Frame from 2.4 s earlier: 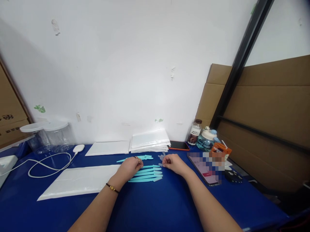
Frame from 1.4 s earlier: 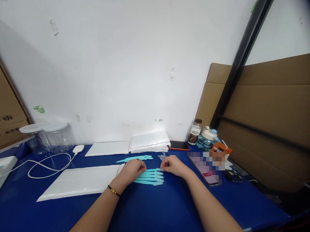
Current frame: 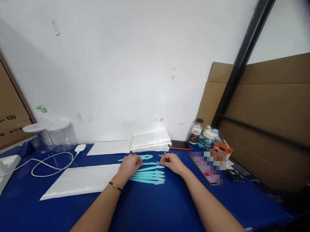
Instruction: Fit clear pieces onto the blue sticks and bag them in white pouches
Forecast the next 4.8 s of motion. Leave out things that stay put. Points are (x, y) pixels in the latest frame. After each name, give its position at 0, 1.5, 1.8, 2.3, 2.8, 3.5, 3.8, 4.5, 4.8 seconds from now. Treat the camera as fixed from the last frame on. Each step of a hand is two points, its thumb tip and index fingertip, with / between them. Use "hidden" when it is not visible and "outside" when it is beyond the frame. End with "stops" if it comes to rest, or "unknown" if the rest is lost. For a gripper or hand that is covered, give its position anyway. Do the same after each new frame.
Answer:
blue plastic stick: hidden hidden hidden hidden hidden (137, 160) (139, 161) (147, 163) (149, 165)
left hand: (141, 164)/(141, 164) (141, 161)/(140, 164) (141, 161)/(141, 164) (141, 160)/(140, 164) (144, 163)/(144, 166) (132, 161)/(133, 158) (133, 161)/(134, 161) (142, 164)/(143, 165) (146, 166)/(146, 165)
right hand: (162, 163)/(161, 164) (162, 160)/(160, 163) (162, 161)/(160, 163) (162, 161)/(160, 163) (160, 163)/(158, 165) (166, 159)/(167, 161) (168, 160)/(162, 159) (160, 162)/(159, 164) (158, 164)/(156, 165)

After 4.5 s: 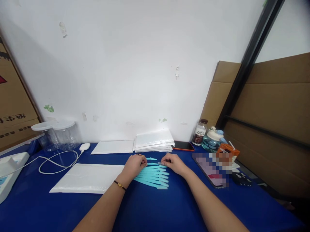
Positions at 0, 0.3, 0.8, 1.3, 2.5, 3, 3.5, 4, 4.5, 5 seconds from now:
white padded pouch: (91, 179) (91, 179) (91, 179) (91, 179) (91, 179) (91, 179) (91, 179) (91, 179) (99, 179) (141, 153)
bunch of blue sticks: (153, 177) (153, 177) (153, 177) (153, 177) (168, 172) (182, 175) (185, 212) outside (193, 183) (191, 127)
clear plastic cap: hidden hidden (168, 156) (161, 160) hidden hidden hidden hidden hidden hidden
left hand: (145, 164)/(146, 165) (149, 166)/(149, 166) (139, 160)/(140, 160) (140, 161)/(141, 162) (155, 177)/(156, 168) (163, 169)/(163, 166) (172, 178)/(167, 177) (148, 225)/(153, 179) (109, 190)/(120, 167) (148, 158)/(147, 144)
right hand: (163, 163)/(162, 164) (161, 165)/(159, 166) (169, 156)/(167, 155) (165, 158)/(164, 161) (164, 154)/(160, 158) (173, 151)/(167, 149) (158, 184)/(156, 154) (171, 166)/(169, 171) (172, 155)/(169, 158) (170, 121)/(164, 125)

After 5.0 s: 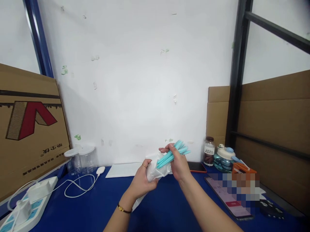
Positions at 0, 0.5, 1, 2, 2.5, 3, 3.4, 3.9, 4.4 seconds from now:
white padded pouch: (151, 175) (138, 180) (137, 178) (162, 157) stops
white padded pouch: (125, 169) (125, 169) (125, 169) (125, 169) (126, 171) (132, 169) (138, 177) (143, 163) (125, 165)
bunch of blue sticks: hidden hidden hidden hidden hidden hidden hidden (155, 190) (160, 184)
left hand: (157, 180)/(155, 166) (144, 171)/(139, 159) (143, 174)/(130, 154) (131, 169)/(132, 169) (121, 175)/(120, 176) (119, 171)/(126, 170) (119, 169)/(129, 165) (143, 161)/(144, 156) (126, 162)/(128, 156)
right hand: (171, 144)/(168, 148) (133, 158)/(134, 155) (139, 161)/(137, 154) (174, 151)/(176, 155) (138, 176)/(138, 168) (136, 168)/(133, 167) (151, 183)/(149, 173) (158, 175)/(153, 176) (166, 170)/(164, 179)

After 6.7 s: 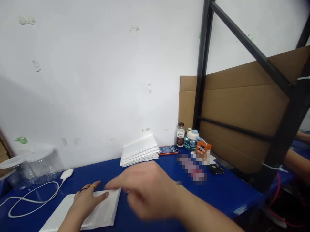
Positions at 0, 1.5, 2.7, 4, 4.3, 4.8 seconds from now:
white padded pouch: (139, 145) (105, 153) stops
stack of white pouches: (140, 151) (105, 160) stops
blue plastic stick: hidden hidden (134, 167) (126, 170) stops
left hand: (100, 201)/(95, 192) (103, 177)/(104, 173) (129, 171)/(130, 171) (118, 176)/(121, 171) (132, 179)/(134, 176) (118, 176)/(120, 175)
right hand: (137, 192)/(129, 190) (124, 165)/(121, 164) (152, 165)/(152, 165) (153, 165)/(152, 166) (145, 173)/(145, 175) (157, 161)/(156, 162)

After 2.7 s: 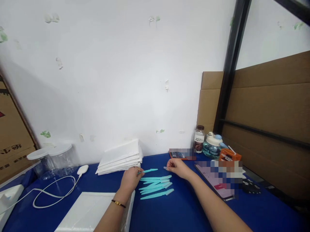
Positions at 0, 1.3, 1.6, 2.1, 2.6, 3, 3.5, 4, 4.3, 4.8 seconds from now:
blue plastic stick: (148, 171) (140, 173) (140, 173) (140, 173) hidden hidden hidden hidden hidden hidden
blue plastic stick: hidden hidden hidden hidden (151, 178) (152, 175) (139, 175) hidden hidden hidden
blue plastic stick: hidden hidden hidden hidden hidden hidden hidden (151, 178) (139, 177) hidden
blue plastic stick: hidden hidden hidden hidden hidden hidden hidden hidden (151, 187) (150, 181)
left hand: (142, 174)/(143, 174) (132, 178)/(134, 173) (147, 184)/(148, 181) (131, 178)/(133, 177) (146, 181)/(146, 182) (146, 176)/(145, 179) (134, 176)/(135, 173) (142, 179)/(142, 183) (132, 177)/(133, 176) (148, 185)/(147, 187)
right hand: (167, 170)/(167, 170) (169, 171)/(167, 172) (161, 179)/(160, 181) (173, 166)/(172, 168) (166, 177)/(164, 177) (166, 173)/(165, 175) (169, 181)/(169, 181) (169, 176)/(168, 176) (171, 172)/(169, 173) (163, 181)/(163, 180)

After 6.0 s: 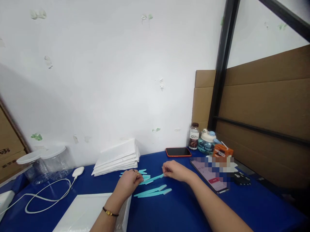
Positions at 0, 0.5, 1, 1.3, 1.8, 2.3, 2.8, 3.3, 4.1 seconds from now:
blue plastic stick: (152, 179) (150, 174) (137, 173) hidden hidden hidden hidden hidden hidden
blue plastic stick: (151, 191) (151, 191) (151, 191) (150, 184) (147, 177) (137, 173) hidden hidden hidden
blue plastic stick: (155, 194) (155, 194) (155, 194) (155, 194) (155, 194) (155, 194) (151, 184) (146, 174) (146, 169)
left hand: (143, 178)/(142, 184) (145, 176)/(144, 179) (134, 177)/(135, 173) (148, 185)/(148, 186) (141, 176)/(141, 179) (131, 176)/(132, 175) (150, 187)/(149, 190) (141, 175)/(139, 182) (144, 171)/(144, 181)
right hand: (166, 175)/(166, 175) (163, 172)/(163, 173) (164, 183)/(163, 179) (161, 183)/(162, 182) (160, 176)/(159, 173) (168, 173)/(169, 170) (163, 187)/(163, 184) (169, 173)/(171, 172) (166, 161)/(164, 162)

